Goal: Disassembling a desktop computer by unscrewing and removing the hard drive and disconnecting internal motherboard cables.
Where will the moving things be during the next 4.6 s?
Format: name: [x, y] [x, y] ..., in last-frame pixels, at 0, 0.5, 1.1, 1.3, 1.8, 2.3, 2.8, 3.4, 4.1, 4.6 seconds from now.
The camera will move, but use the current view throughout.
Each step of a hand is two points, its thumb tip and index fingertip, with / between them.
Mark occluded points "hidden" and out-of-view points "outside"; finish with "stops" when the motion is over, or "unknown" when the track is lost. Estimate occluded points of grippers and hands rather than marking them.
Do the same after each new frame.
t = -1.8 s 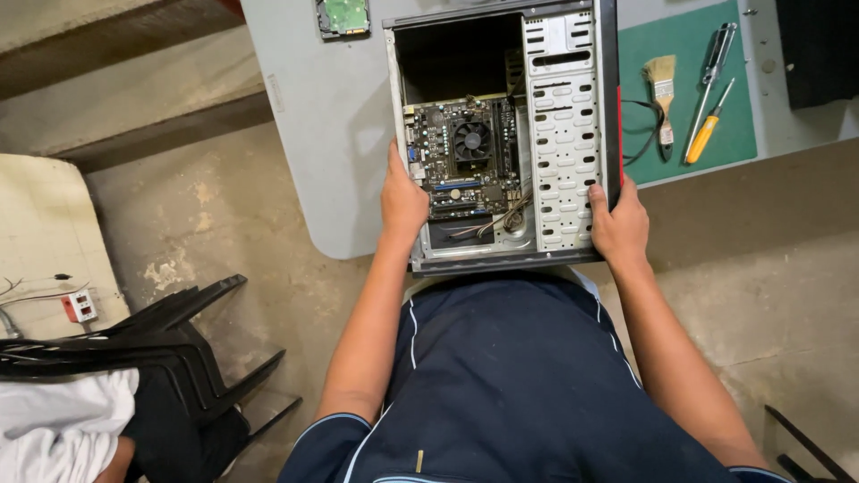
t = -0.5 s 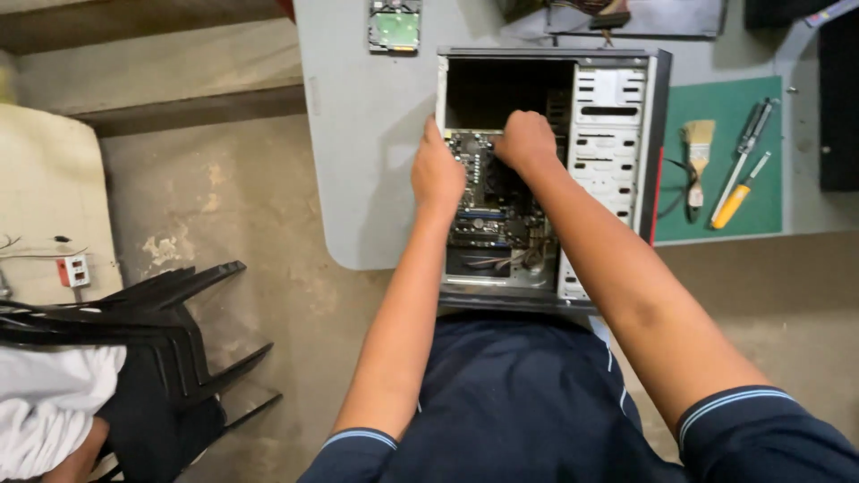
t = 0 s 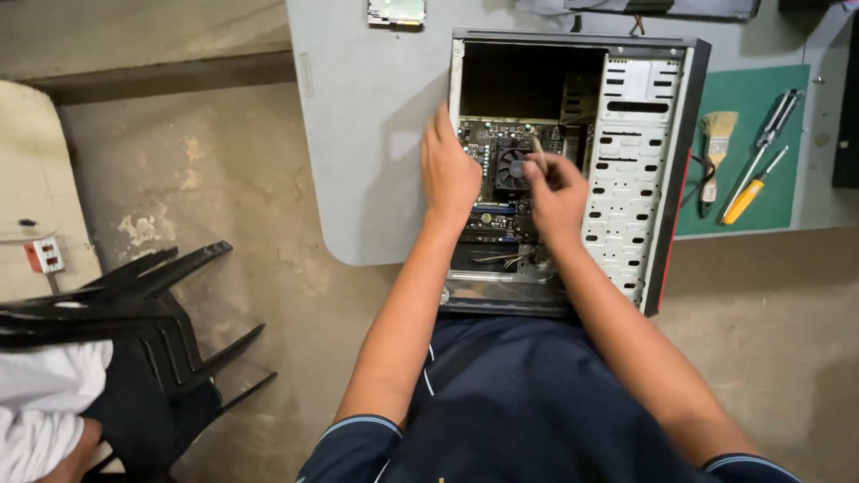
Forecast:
CPU fan cable with white connector: [538, 152] [543, 175] [520, 192] [529, 170] [540, 138] stops
left hand: [455, 156]/[441, 107] [551, 190]/[553, 184] [512, 187]/[515, 184] [494, 174]/[496, 156] [474, 177]/[481, 171] [472, 178]/[478, 171] [472, 179]/[477, 172] [471, 177]/[478, 171] [470, 179]/[481, 181] [473, 180]/[484, 181]
right hand: [529, 162]/[527, 156] [522, 183]/[516, 178] [510, 195]/[512, 186] [521, 174]/[520, 170] [544, 128]/[544, 130] [543, 131]/[546, 126] [541, 130]/[548, 127] [548, 138]/[553, 136] [552, 140]/[551, 142] [547, 137]/[554, 132]

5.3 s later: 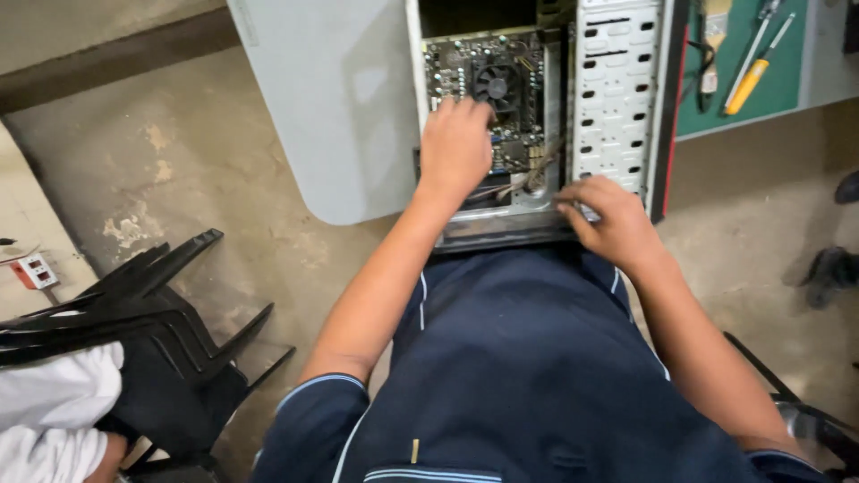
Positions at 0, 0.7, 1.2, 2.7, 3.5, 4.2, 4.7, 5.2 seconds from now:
bundle of thin front-panel wires: [523, 181] [516, 176] [526, 161] [537, 162] [542, 132] [538, 136] [534, 157] [511, 189]
left hand: [483, 131]/[486, 122] [513, 176]/[508, 183] [513, 154]/[523, 161] [474, 187]/[489, 162] [542, 182]/[516, 142] [537, 176]/[537, 167] [563, 205]/[548, 194] [593, 243]/[561, 232]
right hand: [559, 207]/[557, 198] [526, 207]/[525, 175] [530, 183]/[534, 168] [580, 169]/[565, 156] [561, 131]/[552, 106] [580, 102]/[590, 92] [547, 166]/[548, 150] [519, 205]/[523, 197]

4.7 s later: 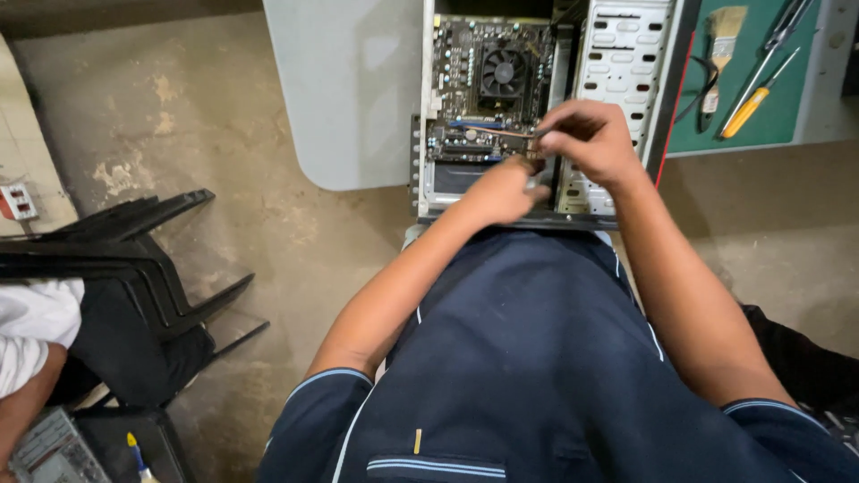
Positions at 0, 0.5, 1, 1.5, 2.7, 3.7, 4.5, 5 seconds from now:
bundle of thin front-panel wires: [529, 136] [503, 173] [494, 149] [490, 149] [538, 135] [538, 138] [544, 136] [505, 142]
left hand: [551, 189]/[538, 179] [575, 232]/[546, 222] [556, 234]/[538, 228] [554, 220]/[549, 222] [551, 205]/[554, 217] [552, 206]/[554, 221] [547, 214]/[546, 234] [545, 221]/[540, 221]
right hand: [539, 144]/[543, 129] [508, 188]/[514, 182] [491, 163]/[497, 157] [488, 160]/[496, 157] [492, 162]/[500, 158] [488, 168]/[490, 159] [491, 162]/[500, 160] [465, 167]/[468, 157]

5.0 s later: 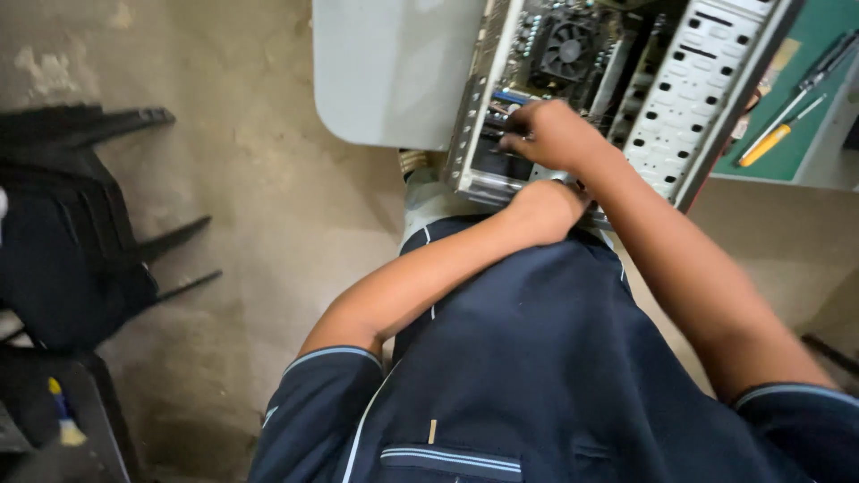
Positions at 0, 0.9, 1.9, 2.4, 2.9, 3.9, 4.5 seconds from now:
bundle of thin front-panel wires: [553, 123] [552, 123] [549, 116] [571, 116] [575, 118] [571, 112] [589, 115]
left hand: [570, 213]/[565, 213] [528, 87]/[546, 105] [562, 162]/[549, 143] [550, 137]/[553, 122] [551, 132]/[557, 114] [565, 124]/[569, 103] [580, 128]/[582, 113]
right hand: [505, 142]/[508, 131] [541, 149]/[542, 159] [583, 131]/[576, 128] [654, 118]/[647, 98] [607, 155]/[615, 151] [578, 109]/[580, 110] [584, 116]/[589, 118]

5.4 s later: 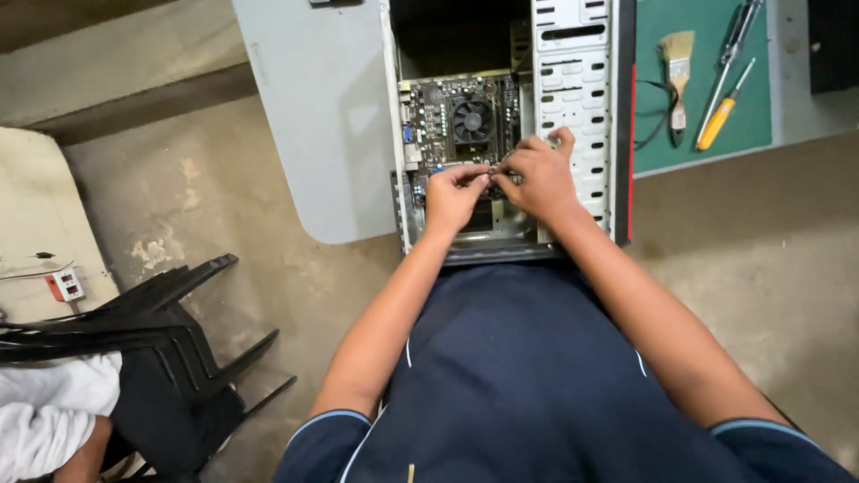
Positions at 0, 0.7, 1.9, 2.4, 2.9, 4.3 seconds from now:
left hand: [487, 177]/[490, 167] [480, 169]/[485, 158] [477, 173]/[475, 152] [486, 173]/[488, 163] stops

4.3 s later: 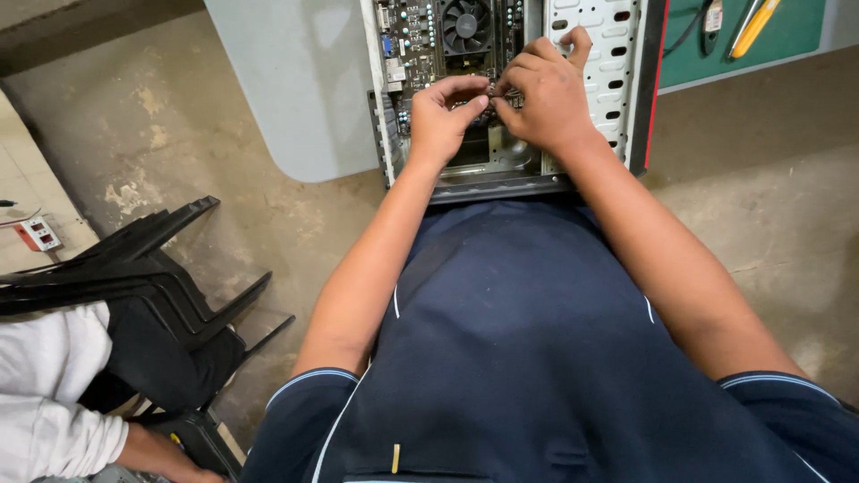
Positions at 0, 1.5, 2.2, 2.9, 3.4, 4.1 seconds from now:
left hand: [488, 100]/[487, 81] [481, 101]/[486, 91] [483, 97]/[490, 105] [483, 94]/[488, 92] [478, 99]/[483, 109] [488, 96]/[487, 77]

